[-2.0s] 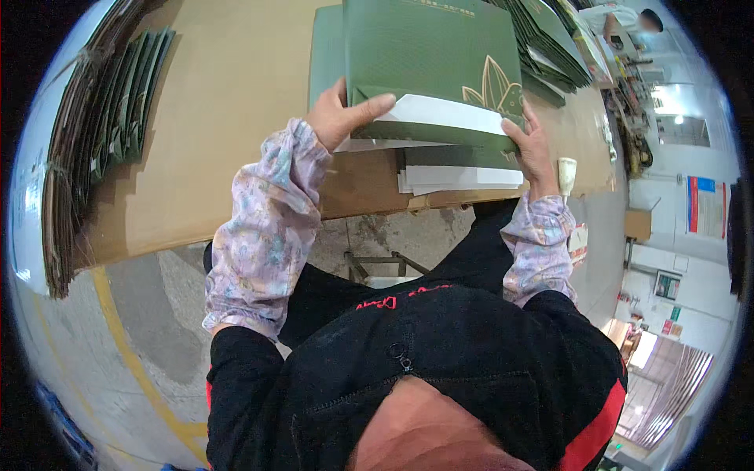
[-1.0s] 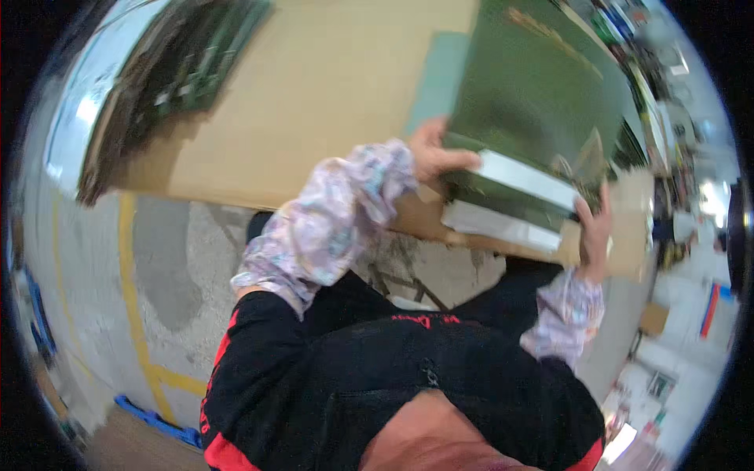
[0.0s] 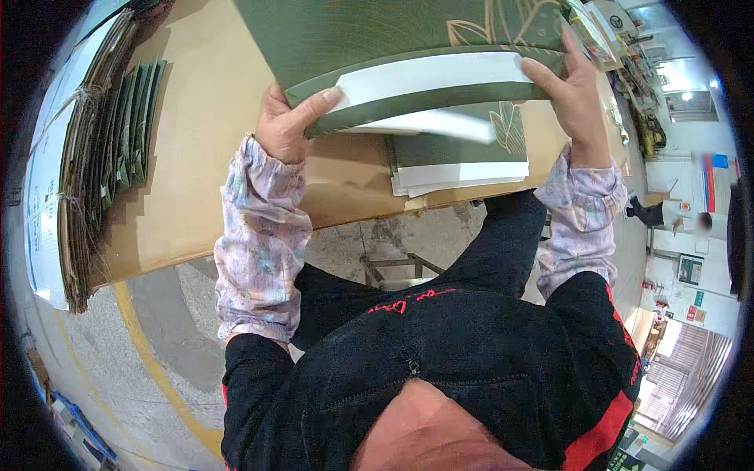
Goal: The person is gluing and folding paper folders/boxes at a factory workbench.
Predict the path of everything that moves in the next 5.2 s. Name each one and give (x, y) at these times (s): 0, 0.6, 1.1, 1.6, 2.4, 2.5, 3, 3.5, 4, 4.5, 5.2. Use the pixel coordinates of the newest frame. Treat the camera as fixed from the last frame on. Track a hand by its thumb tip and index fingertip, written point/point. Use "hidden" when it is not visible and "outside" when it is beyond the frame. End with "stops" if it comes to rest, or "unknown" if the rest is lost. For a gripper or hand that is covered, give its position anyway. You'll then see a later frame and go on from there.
green paper bag with folded bottom: (412, 24) (377, 1) (304, 48) (243, 79) (138, 101) (155, 100) (155, 100) (155, 100) (155, 100) (155, 100) hidden
flat green paper bag with white edge: (418, 118) (444, 68) (444, 68) (444, 68) (444, 68) (444, 68) (473, 74) (514, 125) (519, 118) (585, 169) (503, 165)
stack of folded green paper bags: (132, 127) (132, 127) (132, 127) (116, 92) (106, 141) (117, 124) stops
left hand: (331, 97)/(328, 68) (177, 104)/(198, 101) (117, 189)/(156, 165) (95, 195)/(115, 137) (143, 162)/(154, 145) (150, 160)/(158, 152) (344, 109)/(317, 83) (436, 205)/(413, 151) (441, 200)/(410, 158) (465, 230)/(450, 167) (438, 220)/(421, 179)
right hand: (526, 60)/(536, 21) (491, 42)/(496, 18) (405, 60)/(409, 32) (342, 82)/(343, 65) (171, 121)/(186, 126) (195, 124)/(205, 115) (475, 120)/(504, 98) (482, 84)/(491, 58) (426, 41)/(436, 23) (474, 30)/(486, 25) (377, 16)/(388, 24)

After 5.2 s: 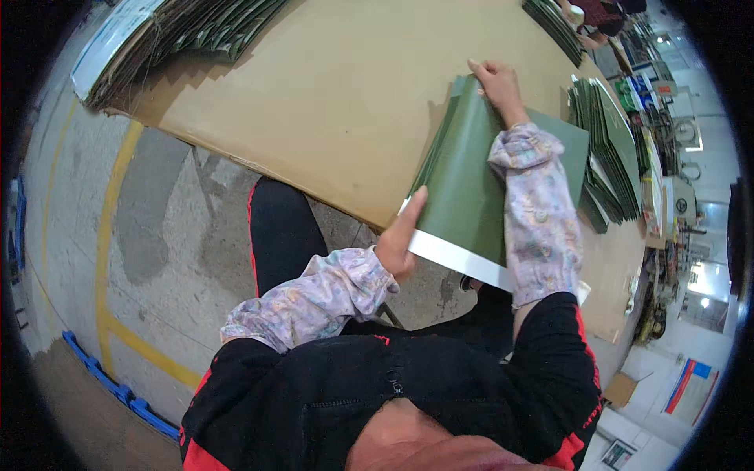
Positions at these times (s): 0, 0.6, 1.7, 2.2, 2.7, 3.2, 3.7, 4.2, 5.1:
flat green paper bag with white edge: (485, 188) (495, 185) (538, 271) (510, 262) (510, 243) (509, 262) (507, 253) (503, 251) (502, 244)
left hand: (418, 240)/(424, 194) (440, 235)/(438, 186) (463, 240)/(478, 202) (449, 251)/(450, 221) (433, 269)/(443, 239) (427, 263)/(438, 236) (464, 248)/(474, 201) (462, 236)/(464, 184) (459, 211)/(453, 166)
right hand: (471, 65)/(478, 77) (473, 86)/(467, 79) (486, 169)/(488, 173) (471, 154)/(480, 164) (500, 114)/(505, 112) (454, 176)/(466, 145) (482, 156)/(495, 132) (545, 234)/(543, 227) (501, 284)/(505, 279)

